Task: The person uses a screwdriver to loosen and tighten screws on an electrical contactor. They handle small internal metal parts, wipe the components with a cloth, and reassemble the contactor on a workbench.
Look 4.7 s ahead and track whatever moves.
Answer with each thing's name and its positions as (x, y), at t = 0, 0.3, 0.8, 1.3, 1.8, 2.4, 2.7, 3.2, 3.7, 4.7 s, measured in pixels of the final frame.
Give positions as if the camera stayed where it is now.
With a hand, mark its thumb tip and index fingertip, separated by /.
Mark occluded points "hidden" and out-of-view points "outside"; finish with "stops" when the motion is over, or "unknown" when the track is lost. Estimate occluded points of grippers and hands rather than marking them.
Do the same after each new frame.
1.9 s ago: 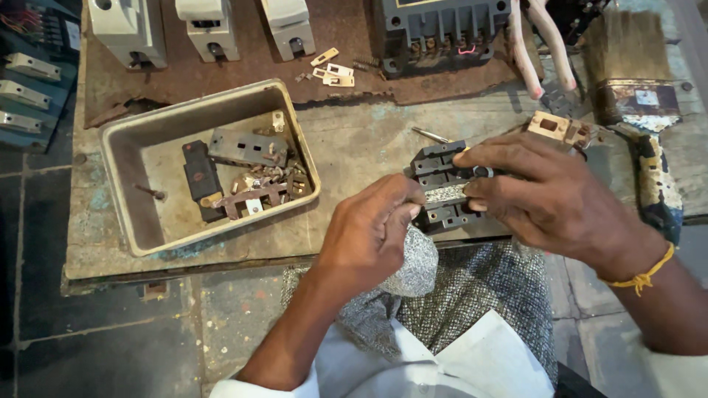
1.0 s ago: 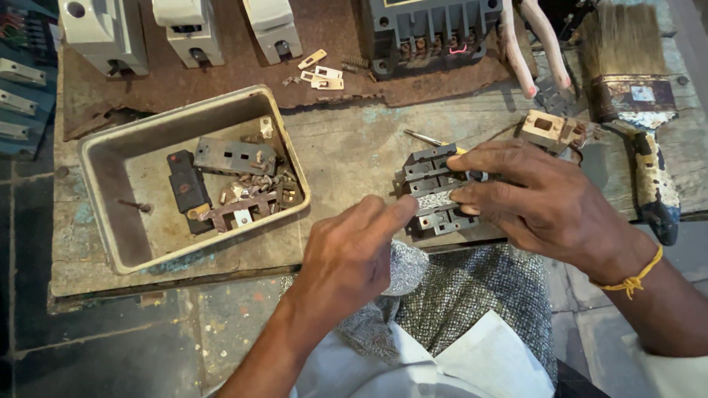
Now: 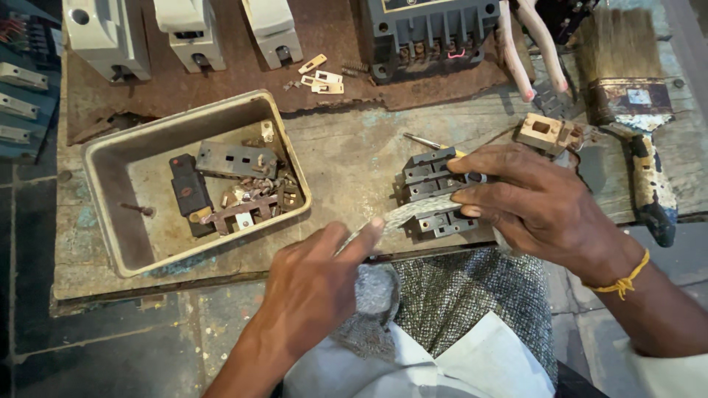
grey speckled cloth: (372, 276) (355, 279) (395, 229) (416, 212) (416, 193) (380, 243) (403, 226) (427, 223) (412, 225) (413, 227)
left hand: (340, 274)/(377, 227) (305, 301)/(335, 249) (436, 251)/(395, 171) (438, 241)/(425, 186) (395, 228)/(387, 155) (366, 254)/(396, 221) (404, 227)/(400, 211) (402, 245)/(416, 228) (409, 233)/(413, 216) (428, 228)/(420, 217)
right hand: (481, 213)/(463, 196) (475, 210)/(464, 197) (493, 219)/(461, 193) (508, 205)/(488, 176) (541, 158)/(534, 147) (507, 220)/(535, 210) (518, 212)/(532, 199) (516, 214)/(501, 205) (494, 205)/(493, 208) (494, 206)/(495, 199)

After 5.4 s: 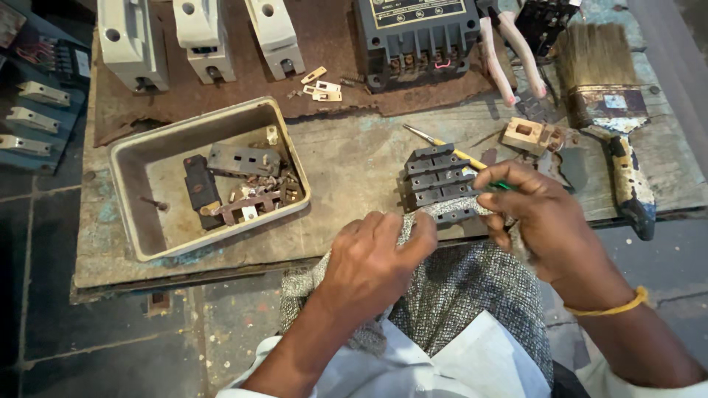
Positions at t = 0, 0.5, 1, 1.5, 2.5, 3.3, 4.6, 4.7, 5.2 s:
grey speckled cloth: (409, 224) (407, 223) (404, 223) (414, 222) (357, 268) (412, 180) (415, 192) (454, 167) (389, 231)
black ribbed contactor block: (441, 185) (436, 181) (438, 181) (438, 181) (440, 181) (450, 181) (452, 173) (451, 173) (444, 174)
left hand: (401, 243)/(423, 217) (413, 236)/(424, 215) (405, 233)/(423, 211) (399, 234)/(414, 217) (307, 293)/(314, 265) (418, 226)/(434, 173) (397, 239)/(410, 196) (440, 210)/(450, 169) (376, 224)/(384, 195)
right hand: (484, 193)/(479, 190) (485, 216)/(462, 197) (466, 224)/(452, 203) (461, 228)/(454, 204) (460, 228)/(457, 207) (457, 225)/(457, 202) (461, 220)/(472, 181) (467, 221)/(475, 181) (450, 219)/(460, 189)

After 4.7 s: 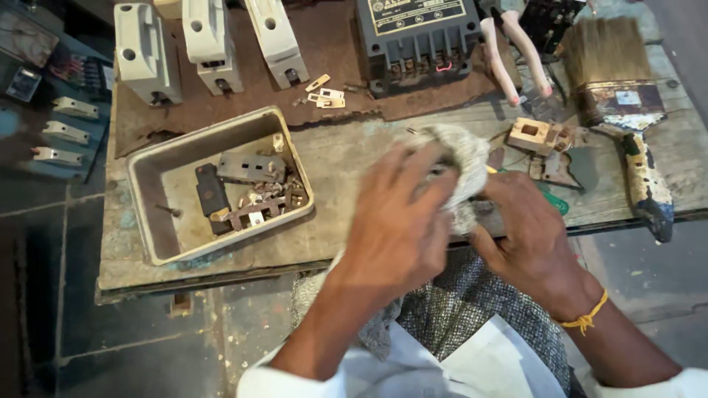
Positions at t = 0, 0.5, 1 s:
grey speckled cloth: (451, 171) (391, 235) (461, 232)
left hand: (439, 214)/(448, 173) (378, 228)/(385, 200) (453, 288)/(470, 252)
right hand: (470, 224)/(474, 184) (451, 222)/(458, 192) (459, 264)/(475, 212)

